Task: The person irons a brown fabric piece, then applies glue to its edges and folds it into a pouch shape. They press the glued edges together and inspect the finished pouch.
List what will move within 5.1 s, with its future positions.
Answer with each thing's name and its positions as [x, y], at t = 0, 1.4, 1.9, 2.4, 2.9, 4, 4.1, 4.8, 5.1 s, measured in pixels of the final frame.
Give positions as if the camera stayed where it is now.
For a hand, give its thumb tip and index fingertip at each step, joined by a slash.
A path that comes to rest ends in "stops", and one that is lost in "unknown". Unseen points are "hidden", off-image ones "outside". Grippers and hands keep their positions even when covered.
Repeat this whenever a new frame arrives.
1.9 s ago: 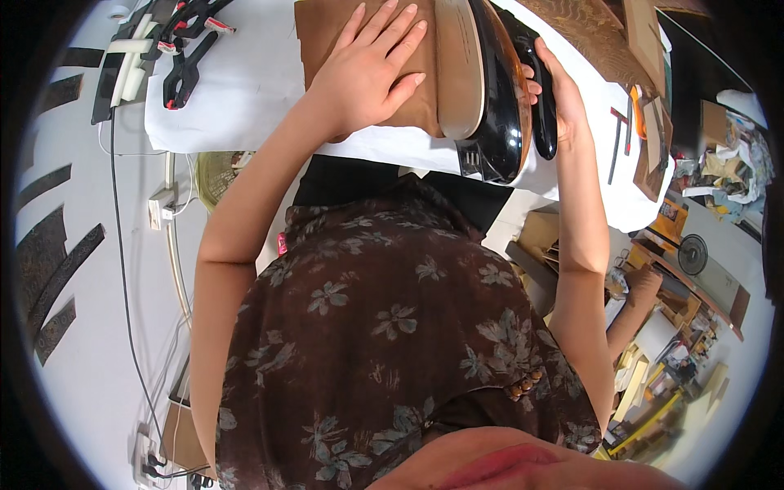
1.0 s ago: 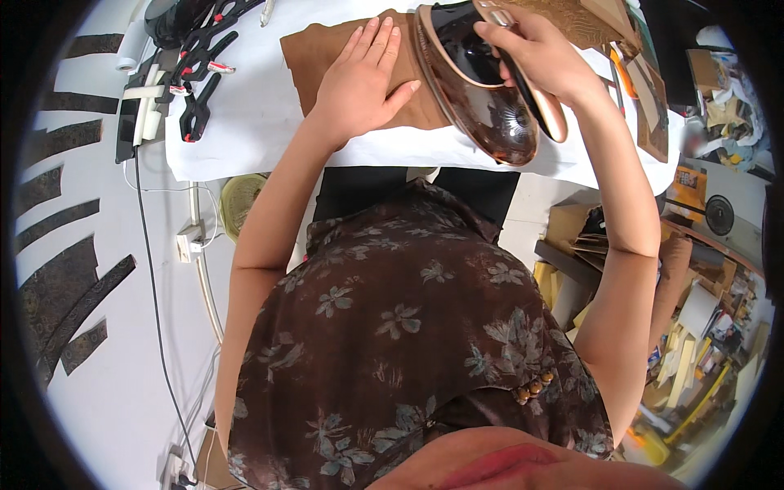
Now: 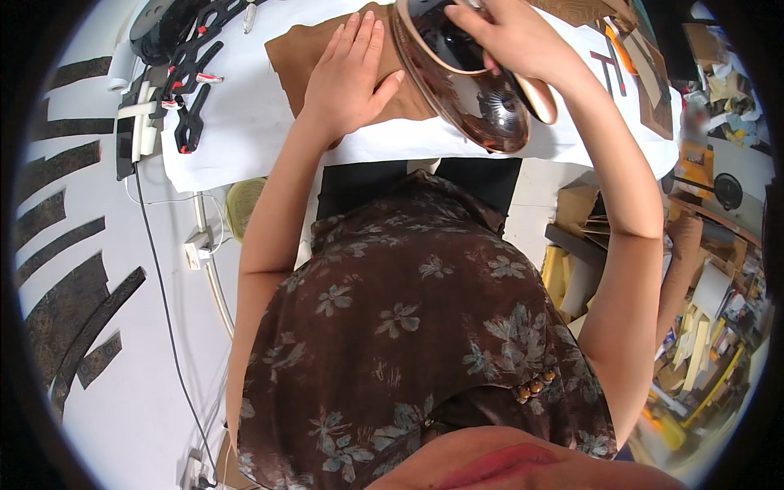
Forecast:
black and copper iron: [463, 67] [374, 17] [374, 80] [408, 63] [365, 36] outside outside outside outside
left hand: [396, 71]/[380, 23] [354, 117]/[350, 104] [259, 55]/[277, 33] [246, 57]/[268, 38] [282, 102]/[280, 95] [432, 78]/[416, 38] [429, 78]/[413, 38] [425, 77]/[409, 35] [372, 114]/[356, 67]
right hand: [452, 8]/[468, 12] [330, 1]/outside [342, 84]/[328, 50] [390, 52]/[391, 21] [306, 16]/outside unknown

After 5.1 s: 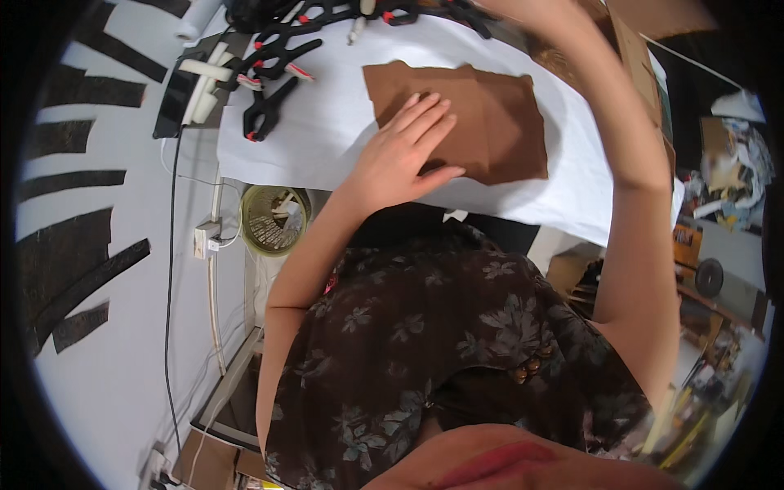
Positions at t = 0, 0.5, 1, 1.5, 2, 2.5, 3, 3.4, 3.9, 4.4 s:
brown fabric piece with cardboard backing: [458, 122] [461, 151] [460, 122] [469, 127] [454, 122] stops
small wooden glue brush: outside outside outside outside outside hidden hidden hidden hidden [509, 50]
left hand: [455, 167]/[458, 122] [410, 204]/[439, 184] [482, 71]/[477, 54] [494, 126]/[496, 84] [490, 138]/[487, 89] [494, 138]/[480, 91] [494, 140]/[480, 92] [494, 139]/[480, 91] [488, 123]/[481, 89] [481, 120]/[476, 85]
right hand: outside [471, 206]/[478, 169] [509, 138]/[513, 112] [532, 39]/[529, 37] outside unknown

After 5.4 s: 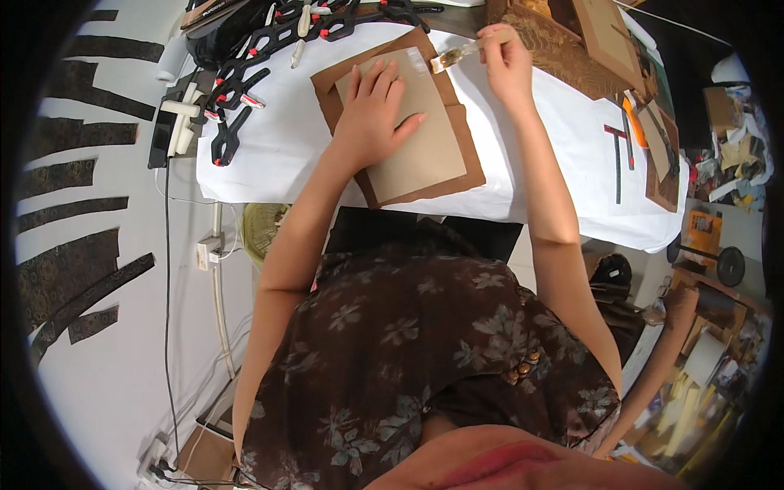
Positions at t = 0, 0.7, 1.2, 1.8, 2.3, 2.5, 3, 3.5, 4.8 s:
small wooden glue brush: [461, 53] [469, 97] hidden hidden [439, 0] [461, 97] [476, 132] [488, 155] [474, 171]
right hand: [478, 35]/[471, 43] [498, 83]/[494, 91] unknown

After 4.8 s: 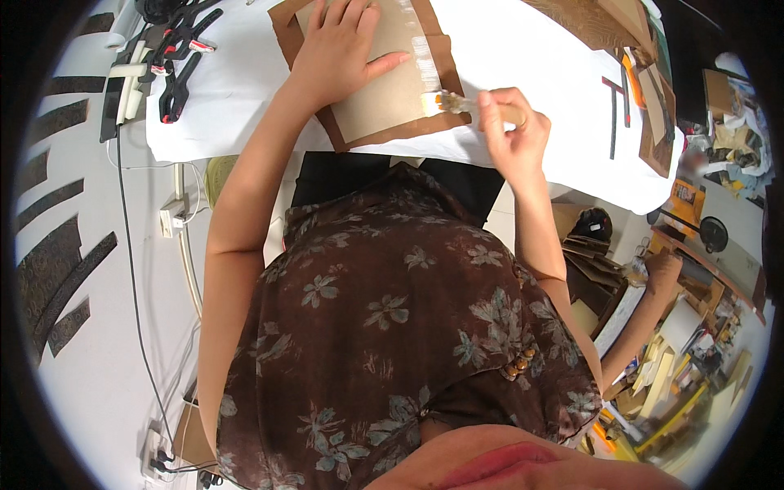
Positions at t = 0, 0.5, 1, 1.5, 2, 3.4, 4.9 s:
small wooden glue brush: [463, 105] [470, 99] [465, 81] [451, 67] [448, 40] outside [459, 86]
left hand: [396, 59]/[369, 13] [395, 58]/[368, 12] [394, 49]/[370, 6] [391, 46]/[371, 11] [386, 46]/[371, 12] stops
right hand: [481, 98]/[485, 107] [489, 88]/[492, 99] [488, 69]/[483, 74] [470, 56]/[468, 56] [470, 23]/[467, 27] outside [475, 69]/[473, 74]

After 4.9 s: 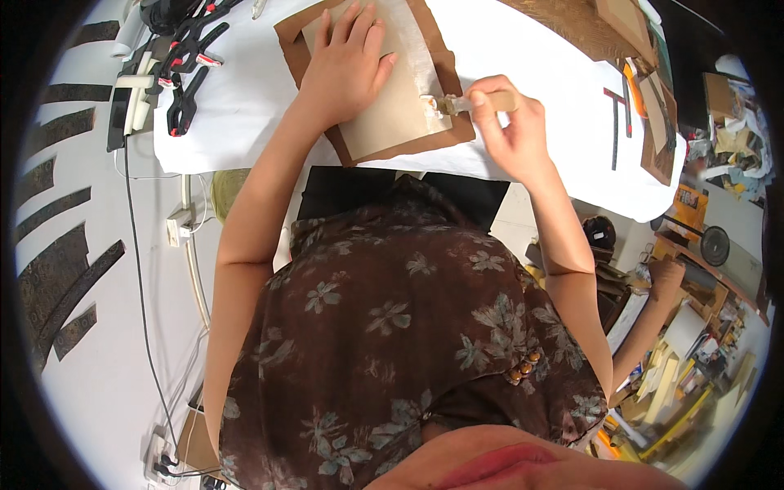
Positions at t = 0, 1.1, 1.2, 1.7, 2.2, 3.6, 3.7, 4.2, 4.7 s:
brown fabric piece with cardboard backing: [377, 76] [378, 67] [367, 69] [368, 70] [374, 64] [366, 63] [362, 62] [359, 50] [344, 55]
small wooden glue brush: [463, 104] hidden hidden hidden hidden [493, 62] [475, 73] [508, 48] [465, 53]
left hand: [391, 56]/[380, 26] [386, 60]/[362, 25] [371, 75]/[348, 33] [359, 128]/[367, 71] [390, 119]/[375, 59] [390, 93]/[413, 50] [383, 93]/[409, 60] [371, 71]/[382, 59] [263, 120]/[262, 120]

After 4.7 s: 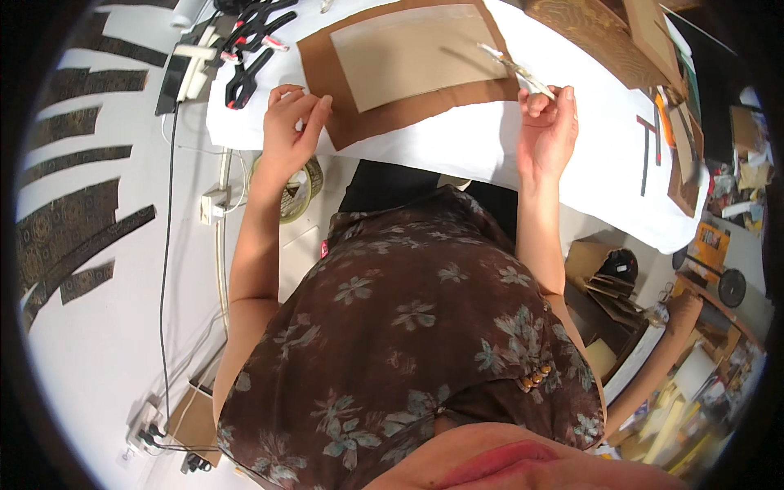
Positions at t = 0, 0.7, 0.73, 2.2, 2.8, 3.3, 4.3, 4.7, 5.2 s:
small wooden glue brush: [517, 70] [394, 125] [391, 121] [430, 99] [462, 85] [399, 109] [436, 104] [453, 83] [420, 108]
left hand: [324, 108]/[322, 108] [397, 73]/[401, 67] [397, 72]/[401, 67] [395, 73]/[394, 68] [394, 72]/[393, 67] [393, 73]/[391, 69] [400, 68]/[410, 56] [405, 68]/[416, 70] [403, 76]/[412, 75]
right hand: [569, 89]/[551, 97] [396, 139]/[414, 154] [395, 141]/[413, 155] [436, 104]/[455, 122] [476, 101]/[481, 86] [417, 142]/[408, 122] [454, 119]/[439, 102] [470, 103]/[464, 88] [440, 132]/[429, 115]

